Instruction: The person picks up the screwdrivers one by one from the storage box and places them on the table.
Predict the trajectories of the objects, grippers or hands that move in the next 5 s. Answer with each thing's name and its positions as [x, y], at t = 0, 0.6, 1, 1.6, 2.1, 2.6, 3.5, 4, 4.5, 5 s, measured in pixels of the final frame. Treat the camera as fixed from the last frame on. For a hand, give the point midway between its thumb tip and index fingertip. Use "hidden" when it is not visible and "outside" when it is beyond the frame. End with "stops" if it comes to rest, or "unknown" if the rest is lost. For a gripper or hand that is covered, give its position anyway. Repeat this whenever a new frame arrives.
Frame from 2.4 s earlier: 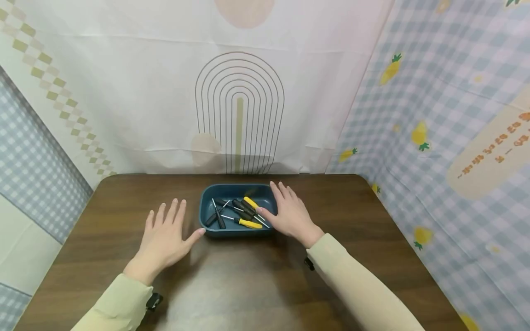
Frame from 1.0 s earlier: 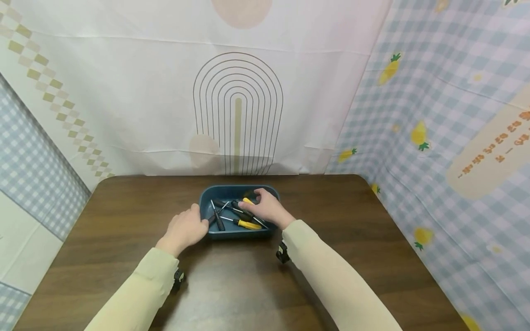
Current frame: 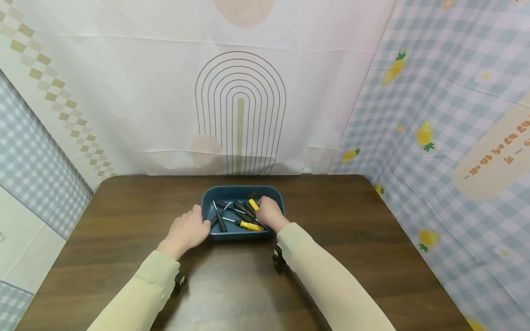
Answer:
yellow-handled screwdriver: [256, 207] [256, 207] [256, 201] [288, 196] [306, 214] stops
right hand: [260, 209] [257, 211] [258, 199] [287, 188] [305, 207] stops

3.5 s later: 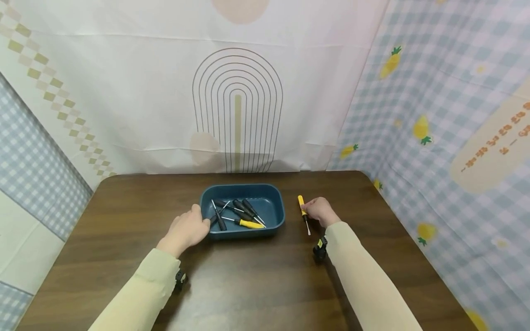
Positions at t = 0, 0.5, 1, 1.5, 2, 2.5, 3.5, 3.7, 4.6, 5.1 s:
right hand: [304, 209] [304, 208] [303, 209] [304, 208] [304, 202] [287, 183] [252, 199] [252, 201] [255, 209] [254, 210]

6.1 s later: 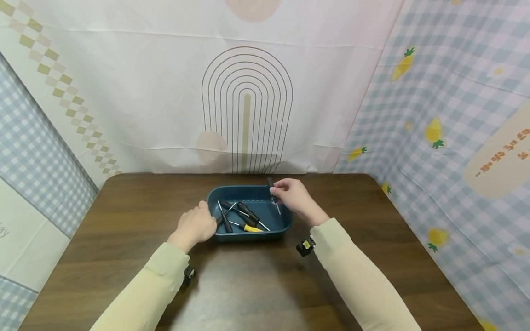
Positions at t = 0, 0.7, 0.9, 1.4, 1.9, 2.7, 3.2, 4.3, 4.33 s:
small black screwdriver: [274, 195] [303, 195] [310, 200] [319, 210] [316, 211] [315, 212] [315, 212] hidden hidden
right hand: [274, 188] [305, 191] [311, 195] [319, 206] [316, 208] [315, 207] [316, 206] [280, 186] [278, 186]

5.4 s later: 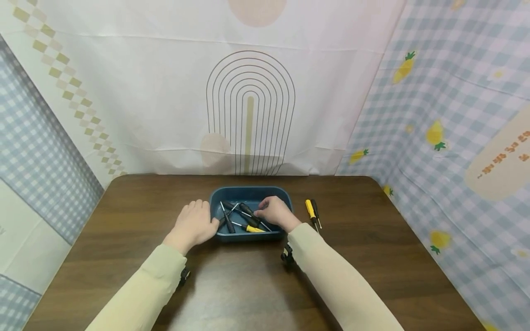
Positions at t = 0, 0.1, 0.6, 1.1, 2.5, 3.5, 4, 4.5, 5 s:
long black screwdriver: [255, 216] [255, 216] [255, 216] [255, 216] [284, 190] [328, 211] [327, 218] stops
right hand: [258, 211] [258, 213] [257, 216] [257, 217] [285, 183] [329, 205] [327, 213] stops

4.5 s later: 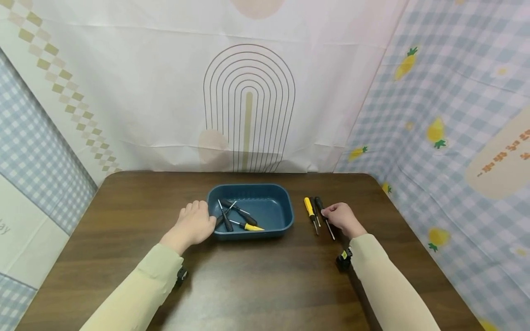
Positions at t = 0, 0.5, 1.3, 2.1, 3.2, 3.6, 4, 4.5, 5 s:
right hand: [324, 213] [324, 213] [324, 213] [327, 207] [263, 199] [255, 211] [254, 220] stops

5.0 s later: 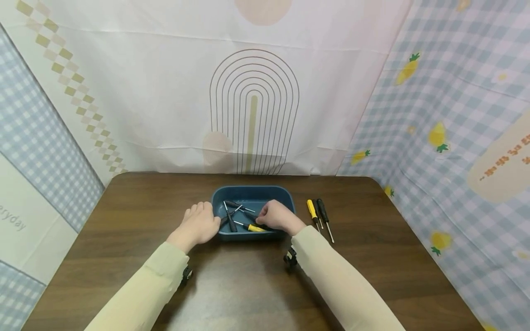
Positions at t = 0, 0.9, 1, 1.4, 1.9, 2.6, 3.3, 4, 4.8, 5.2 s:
medium black screwdriver: [252, 217] [265, 196] [269, 189] [302, 184] [331, 200] [334, 215] [333, 219] stops
right hand: [260, 222] [275, 200] [279, 196] [308, 189] [337, 205] [339, 222] stops

